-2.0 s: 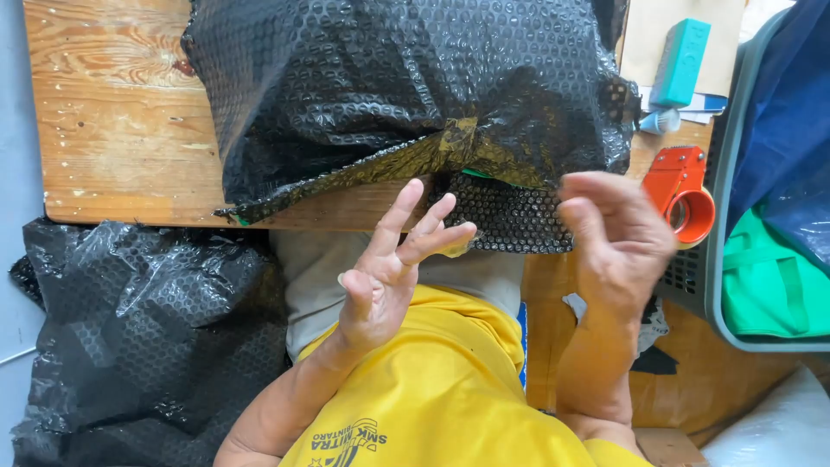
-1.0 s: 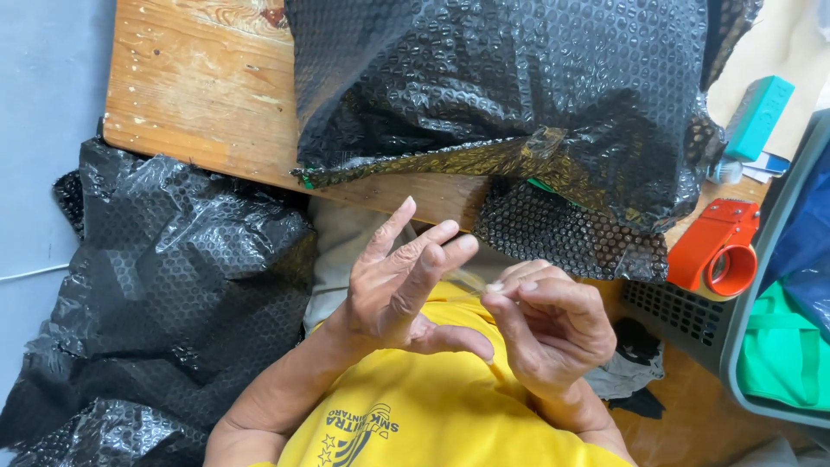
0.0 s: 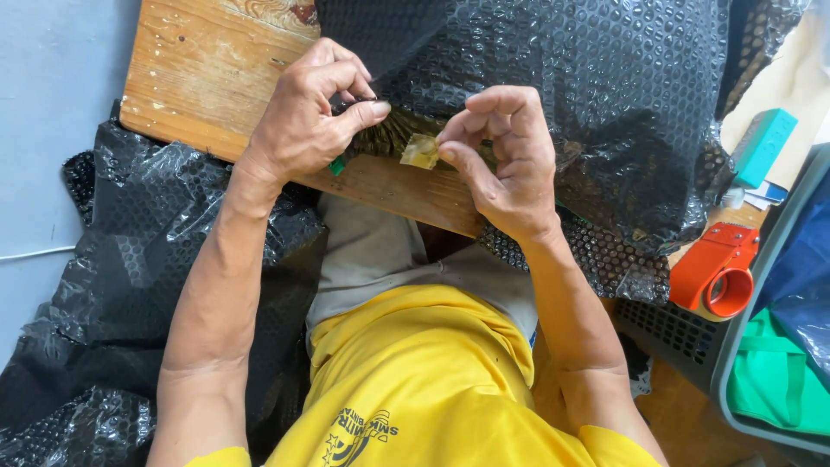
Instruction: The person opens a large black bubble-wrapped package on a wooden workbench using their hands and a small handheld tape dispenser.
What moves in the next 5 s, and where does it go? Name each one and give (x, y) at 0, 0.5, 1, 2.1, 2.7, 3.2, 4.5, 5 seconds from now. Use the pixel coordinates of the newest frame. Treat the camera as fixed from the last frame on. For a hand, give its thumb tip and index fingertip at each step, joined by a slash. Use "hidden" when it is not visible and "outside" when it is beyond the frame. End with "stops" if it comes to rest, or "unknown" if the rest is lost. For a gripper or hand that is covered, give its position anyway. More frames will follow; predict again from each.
large black bubble-wrapped package: (525, 91) (526, 77) (524, 78) (525, 83) (524, 86) (515, 85) (479, 75) (488, 75)
piece of clear yellowish tape: (420, 152) (416, 112) (418, 96) (413, 102) (412, 103) (391, 78) stops
left hand: (385, 109)/(368, 109) (386, 98)/(367, 110) (385, 97)/(368, 110) (385, 99)/(371, 108) (385, 97)/(373, 109) (358, 85)/(348, 94) (504, 192)/(481, 149) (499, 217)/(469, 198)
right hand: (443, 143)/(474, 112) (438, 108)/(463, 87) (424, 104)/(452, 86) (401, 99)/(497, 30) (395, 111)/(486, 47) (592, 181)/(610, 169) (666, 183)/(667, 166) (652, 174)/(684, 158)

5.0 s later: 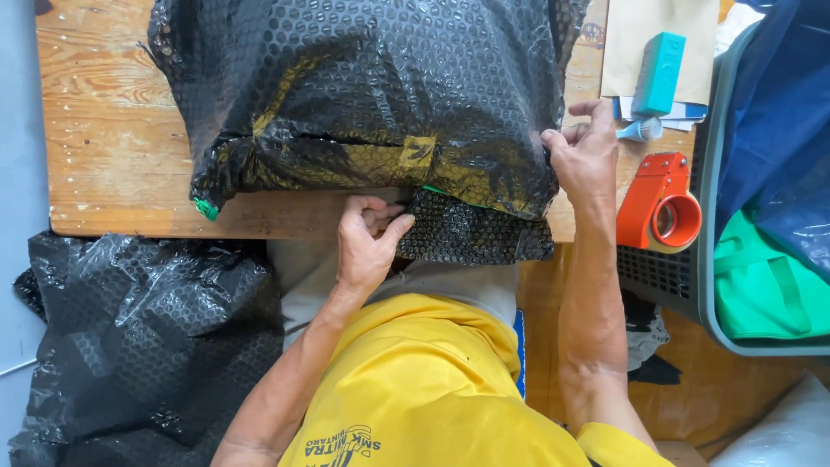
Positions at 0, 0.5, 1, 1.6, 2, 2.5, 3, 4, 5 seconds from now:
large black bubble-wrapped package: (376, 88) (374, 94) (376, 97) (390, 97) (384, 98) (386, 97) (376, 99) stops
small black bubble wrap scrap: hidden hidden hidden hidden hidden hidden (410, 193) (386, 190) hidden
left hand: (411, 217)/(384, 207) (420, 234)/(396, 217) (405, 243)/(429, 199) (407, 158)/(418, 165) (415, 148)/(407, 148) (428, 142)/(405, 140) (434, 210)/(391, 192) (405, 186)/(389, 192) (410, 208)/(389, 211)
right hand: (548, 133)/(572, 110) (546, 127)/(556, 112) (500, 250)/(506, 214) (553, 213)/(553, 211) (555, 178)/(554, 185) (490, 198)/(516, 189) (413, 159)/(446, 128) (390, 166)/(441, 124) (395, 151)/(451, 116)

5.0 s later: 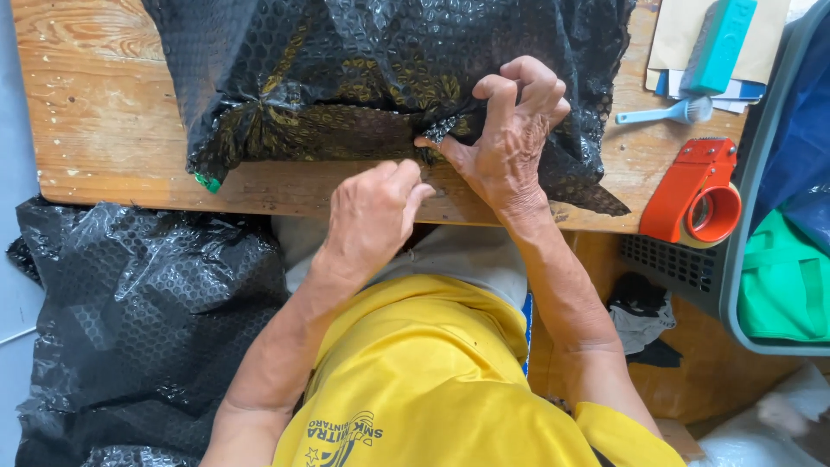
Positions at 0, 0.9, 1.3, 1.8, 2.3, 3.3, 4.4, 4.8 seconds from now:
large black bubble-wrapped package: (396, 67) (395, 67) (401, 67) (403, 67) (408, 66) (425, 66) (409, 32) (409, 32)
orange tape dispenser: (693, 195) (693, 195) (693, 195) (693, 195) (693, 195) (712, 184) (418, 292) (408, 287)
left hand: (429, 191)/(406, 193) (450, 125)/(432, 130) (458, 104)/(433, 111) (429, 148)/(436, 150) (435, 148)/(439, 160) (455, 121)/(448, 117) (395, 255)/(397, 228) (383, 235)/(388, 216)
right hand: (417, 128)/(484, 90) (448, 117)/(486, 90) (499, 152)/(539, 128) (520, 212)/(544, 180) (585, 174)/(585, 169) (669, 196)/(696, 212) (427, 317)/(434, 300) (405, 320)/(430, 280)

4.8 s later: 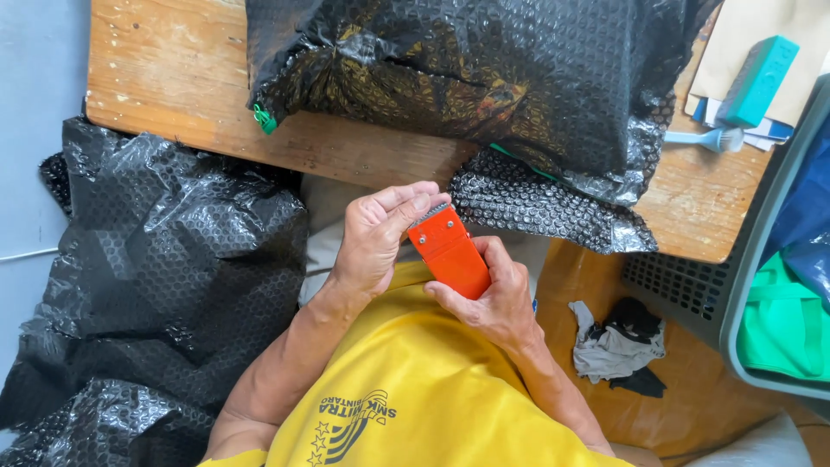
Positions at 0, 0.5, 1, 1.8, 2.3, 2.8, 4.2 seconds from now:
large black bubble-wrapped package: (467, 62) (467, 62) (467, 62) (467, 62) (467, 62) (467, 62) (496, 25)
orange tape dispenser: (449, 252) (475, 216) (522, 194) outside (734, 223) (730, 238) (730, 238)
piece of clear yellowish tape: hidden (454, 134) (514, 155) (677, 210) (571, 194) (544, 244) (658, 244)
left hand: (431, 200)/(435, 184) (449, 97)/(455, 72) (559, 154)/(590, 104) (610, 286)/(650, 120) (432, 204)/(529, 131) (429, 311)/(524, 180) (488, 196)/(491, 198)
right hand: (436, 287)/(464, 253) (447, 249)/(487, 206) (471, 209)/(508, 177) (770, 188)/outside (685, 215)/(726, 238) (554, 231)/(544, 218) (579, 243)/(697, 208)

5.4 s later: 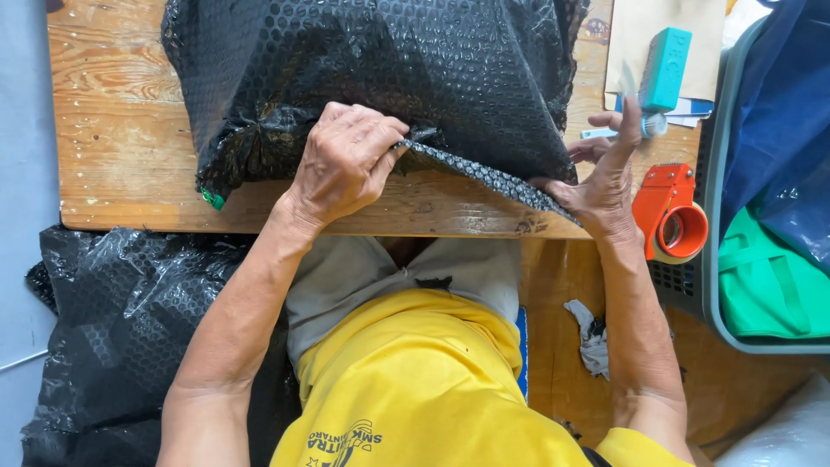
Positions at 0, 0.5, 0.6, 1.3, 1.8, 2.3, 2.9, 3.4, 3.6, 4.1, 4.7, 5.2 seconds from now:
piece of clear yellowish tape: (628, 78) (666, 129) (695, 87) (432, 113) (416, 124) (405, 110) (404, 93) (408, 89) (405, 86) (403, 80) (398, 85) (407, 84)
left hand: (403, 139)/(399, 143) (401, 128)/(396, 130) (404, 127)/(391, 128) (406, 124)/(373, 96) (384, 107)/(370, 85) (383, 109)/(361, 82) (379, 102)/(360, 80) (378, 96)/(357, 75) (382, 94)/(359, 71) (354, 85)/(326, 62) (382, 98)/(338, 72) (386, 92)/(394, 96)
right hand: (525, 176)/(637, 99) (571, 176)/(675, 150) (578, 156)/(694, 113) (426, 155)/(440, 119) (419, 114)/(422, 121) (402, 112)/(409, 114) (393, 100)/(411, 95) (379, 102)/(460, 38) (410, 62)/(459, 43) (400, 100)/(385, 68) (379, 69)/(425, 59) (437, 60)/(450, 63)

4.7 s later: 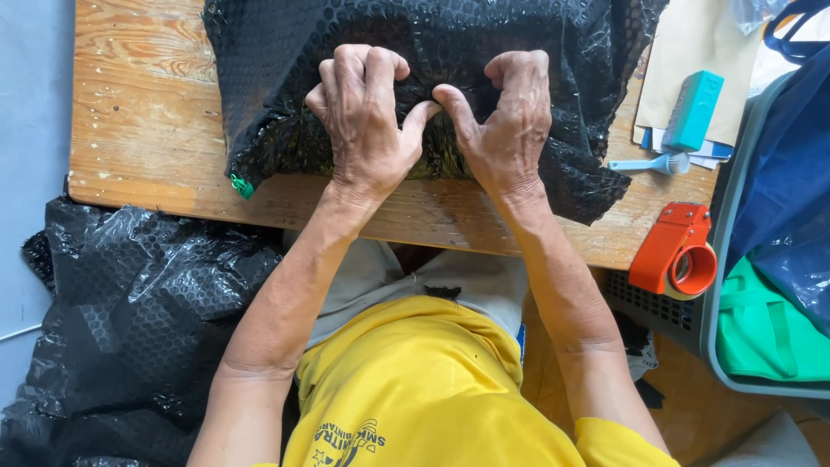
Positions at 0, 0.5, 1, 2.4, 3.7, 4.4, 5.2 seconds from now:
large black bubble-wrapped package: (421, 78) (425, 76) (425, 81) (435, 82) (430, 86) (417, 83) (405, 72)
piece of clear yellowish tape: (449, 96) (456, 96) (457, 97) (436, 127) stops
left hand: (434, 108)/(400, 79) (442, 103)/(450, 109) (445, 128)/(446, 102) (418, 108)/(431, 84) (569, 162)/(585, 131) (561, 171)/(555, 164) (531, 186)/(527, 181)
right hand: (442, 81)/(491, 77) (499, 78)/(515, 84) (461, 129)/(501, 85) (614, 149)/(624, 145) (582, 172)/(577, 195) (564, 178)/(579, 193) (534, 202)/(540, 205)

